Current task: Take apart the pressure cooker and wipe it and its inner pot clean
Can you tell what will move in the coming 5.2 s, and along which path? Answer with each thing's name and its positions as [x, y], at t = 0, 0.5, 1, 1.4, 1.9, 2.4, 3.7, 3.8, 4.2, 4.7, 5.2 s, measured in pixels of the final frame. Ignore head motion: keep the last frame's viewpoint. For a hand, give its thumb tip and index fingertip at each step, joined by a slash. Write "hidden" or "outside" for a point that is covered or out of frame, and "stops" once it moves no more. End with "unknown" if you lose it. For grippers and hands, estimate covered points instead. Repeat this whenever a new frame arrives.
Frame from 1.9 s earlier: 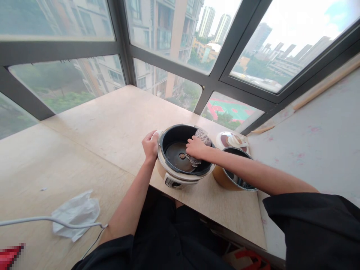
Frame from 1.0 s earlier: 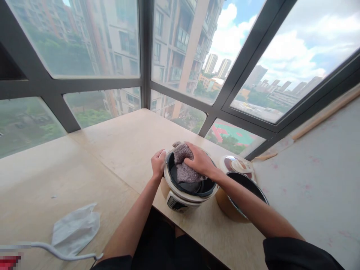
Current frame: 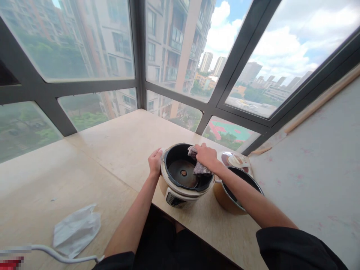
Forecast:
gray-purple cleaning cloth: [199, 161] [212, 177] [191, 189] [172, 180] [185, 151] [193, 162] [158, 154] [157, 154] [160, 148] [161, 152] [156, 179]
left hand: [162, 151]/[162, 149] [161, 151]/[162, 149] [162, 151]/[163, 149] [163, 150]/[163, 149] [162, 150]/[163, 149] [163, 153]/[159, 150] [164, 145]/[163, 141] [167, 148]/[167, 142] [169, 147]/[166, 139] [168, 150]/[164, 143] [162, 175]/[165, 164]
right hand: [199, 153]/[196, 148] [212, 168]/[203, 161] [190, 182]/[181, 170] [170, 173]/[165, 162] [192, 147]/[193, 132] [199, 159]/[198, 143] [197, 186]/[193, 172] [197, 186]/[192, 176] [195, 187]/[188, 183] stops

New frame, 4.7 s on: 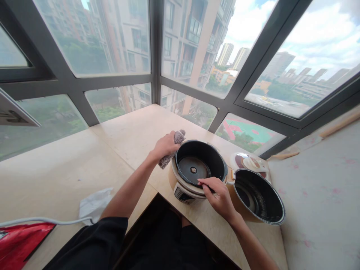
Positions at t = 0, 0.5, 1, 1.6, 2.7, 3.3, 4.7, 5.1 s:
gray-purple cleaning cloth: [172, 147] [166, 173] [174, 167] [205, 183] [205, 176] hidden [203, 176] [199, 167]
left hand: [179, 145]/[176, 138] [172, 170]/[176, 159] [179, 170]/[182, 156] [211, 185]/[215, 171] [207, 183]/[211, 184] unknown
right hand: [204, 186]/[198, 182] [205, 185]/[199, 182] [210, 184]/[205, 180] [230, 178]/[227, 171] [230, 173]/[229, 165] stops

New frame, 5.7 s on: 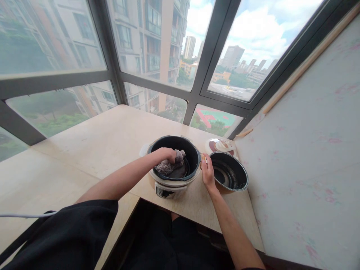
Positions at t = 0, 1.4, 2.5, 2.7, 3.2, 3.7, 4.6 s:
gray-purple cleaning cloth: hidden [181, 171] [185, 170] [192, 164] [168, 169] [168, 147] [178, 157]

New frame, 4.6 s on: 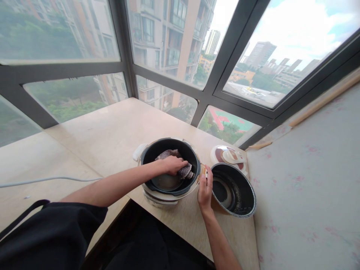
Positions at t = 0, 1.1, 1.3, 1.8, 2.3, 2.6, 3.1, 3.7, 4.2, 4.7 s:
gray-purple cleaning cloth: [176, 163] [187, 160] [190, 165] [171, 171] [127, 150] [145, 145] [185, 137] [187, 137] [187, 136] [199, 144]
left hand: [177, 172]/[185, 165] [191, 158]/[187, 151] [196, 169]/[195, 159] [162, 179]/[174, 164] [132, 142]/[130, 137] [151, 138]/[152, 132] [184, 142]/[191, 136] [183, 142]/[191, 137] [185, 142]/[189, 134] [197, 150]/[199, 144]

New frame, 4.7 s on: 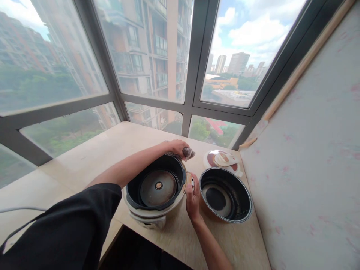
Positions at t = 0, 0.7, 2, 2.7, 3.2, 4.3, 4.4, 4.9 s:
gray-purple cleaning cloth: [185, 153] [186, 154] [208, 218] [207, 183] [196, 192] [168, 245] [161, 242] [149, 261]
left hand: [183, 160]/[186, 153] [186, 162]/[188, 150] [197, 209]/[209, 188] [156, 240]/[168, 225] [139, 227]/[146, 211] [130, 226]/[132, 220] [132, 228]/[134, 221] [131, 237]/[135, 229]
right hand: [190, 185]/[190, 175] [190, 185]/[190, 175] [204, 217]/[211, 191] [203, 179]/[201, 161] [197, 194]/[189, 183] [168, 239]/[163, 211] [162, 244]/[155, 215] [139, 249]/[141, 225]

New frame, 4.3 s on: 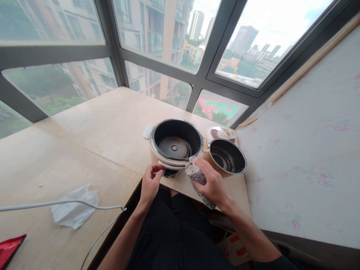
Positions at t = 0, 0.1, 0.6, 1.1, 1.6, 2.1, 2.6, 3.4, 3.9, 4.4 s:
gray-purple cleaning cloth: [197, 179] [191, 178] [186, 187] [167, 190] [178, 192] [205, 178] [203, 165] [186, 176] [168, 176] [138, 172]
left hand: [163, 169]/[161, 167] [164, 171]/[163, 168] [163, 178]/[162, 175] [161, 181]/[160, 178] [147, 185]/[147, 183] [161, 157]/[149, 148] [165, 151]/[151, 136] [164, 151]/[157, 137] [130, 149]/[140, 150] [140, 178]/[137, 169]
right hand: [196, 176]/[192, 159] [191, 180]/[185, 162] [177, 181]/[174, 168] [160, 193]/[154, 169] [177, 190]/[175, 169] [202, 174]/[213, 165] [202, 161]/[212, 155] [181, 186]/[180, 177] [151, 177]/[144, 170] [137, 181]/[140, 161]

